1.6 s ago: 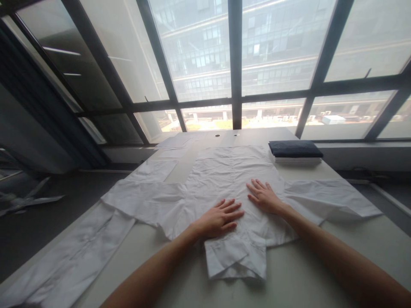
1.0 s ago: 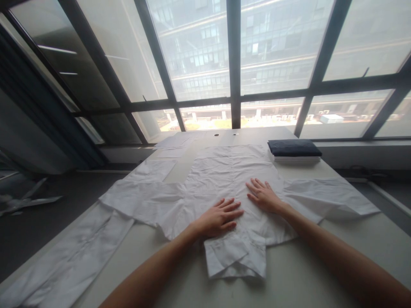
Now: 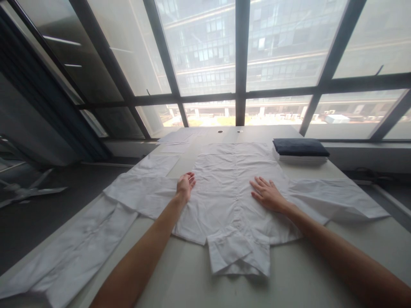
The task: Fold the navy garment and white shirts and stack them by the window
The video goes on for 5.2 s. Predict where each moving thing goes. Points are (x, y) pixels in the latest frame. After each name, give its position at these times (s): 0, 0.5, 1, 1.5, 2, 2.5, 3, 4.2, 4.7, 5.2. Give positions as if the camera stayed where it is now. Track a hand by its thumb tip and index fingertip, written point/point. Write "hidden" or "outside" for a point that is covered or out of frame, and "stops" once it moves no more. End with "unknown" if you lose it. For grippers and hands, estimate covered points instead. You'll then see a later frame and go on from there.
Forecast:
left hand: (192, 176)/(192, 174) (226, 199)/(226, 188) unknown

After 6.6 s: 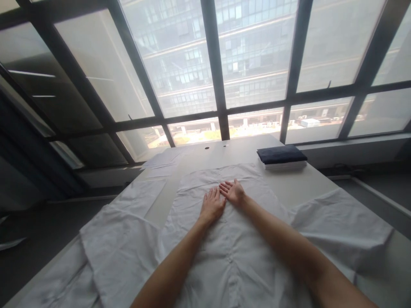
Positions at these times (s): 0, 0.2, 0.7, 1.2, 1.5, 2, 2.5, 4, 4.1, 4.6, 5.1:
left hand: (224, 198)/(220, 189) (224, 199)/(219, 190) (225, 199)/(220, 189) (224, 199)/(219, 189) (224, 199)/(220, 189) (215, 182)/(223, 183) (180, 166)/(192, 166) (222, 185)/(220, 178) stops
right hand: (234, 180)/(225, 179) (252, 171)/(241, 172) (235, 177)/(226, 178) (276, 169)/(267, 166) (241, 174)/(234, 174) (233, 177)/(225, 179) (232, 179)/(225, 181) unknown

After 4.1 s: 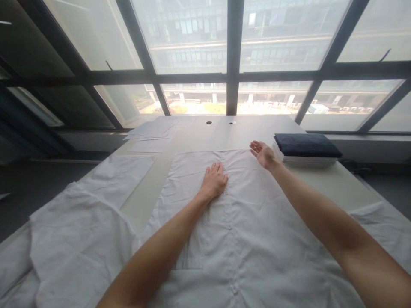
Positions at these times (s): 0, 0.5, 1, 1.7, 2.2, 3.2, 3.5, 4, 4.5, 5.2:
white long-sleeved shirt: (231, 229) (231, 229) (231, 229) (231, 229) (231, 229) (231, 229) (231, 229) (231, 229) (231, 229) (221, 208)
left hand: (226, 175)/(224, 165) (226, 175)/(223, 165) (226, 174)/(223, 165) (216, 164)/(223, 160) (161, 151)/(162, 146) (199, 244)/(203, 233) (200, 268)/(203, 238) (202, 236)/(201, 211) (239, 223)/(235, 201) (256, 226)/(255, 206)

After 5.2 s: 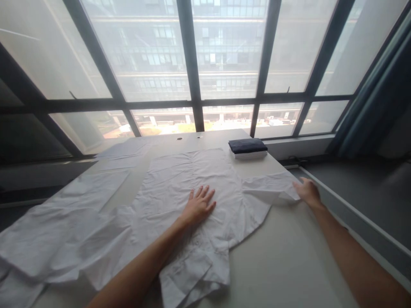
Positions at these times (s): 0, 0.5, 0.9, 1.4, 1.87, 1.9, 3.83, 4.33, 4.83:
right hand: (295, 183)/(299, 180) (299, 179)/(297, 179) (263, 183)/(259, 183) (258, 187)/(259, 179) (256, 188)/(254, 176) (254, 190)/(252, 177) (242, 186)/(237, 183) (240, 173)/(238, 179) (236, 179)/(238, 180)

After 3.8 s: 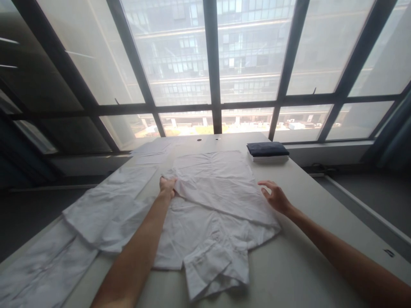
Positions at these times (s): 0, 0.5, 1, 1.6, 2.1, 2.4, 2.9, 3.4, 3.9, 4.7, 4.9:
white long-sleeved shirt: (211, 204) (211, 200) (210, 201) (208, 204) (218, 195) (218, 195) (218, 195) (215, 203) (214, 204) (215, 200) (215, 200)
left hand: (178, 178)/(171, 174) (179, 157)/(177, 151) (184, 164)/(179, 160) (185, 162)/(177, 155) (271, 230)/(276, 218) (272, 231)/(277, 212) (219, 176)/(222, 170) (183, 168)/(180, 166) (183, 170)/(185, 164) (219, 175)/(219, 168) (224, 180)/(223, 172)
right hand: (261, 189)/(256, 186) (258, 175)/(256, 182) (254, 181)/(256, 182) (256, 182)/(255, 181) (256, 182)/(255, 181) (256, 181)/(255, 181) (256, 181)/(254, 181) (256, 182)/(255, 182) (256, 182)/(255, 182) (257, 183)/(255, 182) (256, 175)/(254, 173)

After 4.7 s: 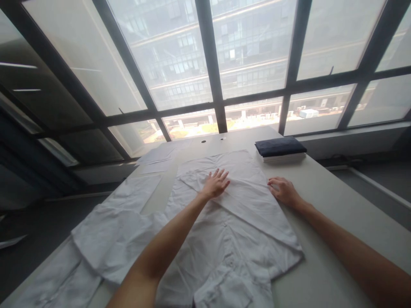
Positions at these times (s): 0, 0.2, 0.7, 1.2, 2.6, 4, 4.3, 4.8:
left hand: (227, 182)/(226, 173) (232, 186)/(231, 177) (231, 186)/(231, 177) (231, 185)/(232, 176) (216, 176)/(214, 168) unknown
right hand: (271, 188)/(268, 187) (269, 180)/(266, 178) (272, 176)/(263, 177) (257, 209)/(250, 197) (243, 200)/(244, 187) (265, 185)/(275, 179) (259, 187)/(258, 178) (256, 194)/(255, 183)

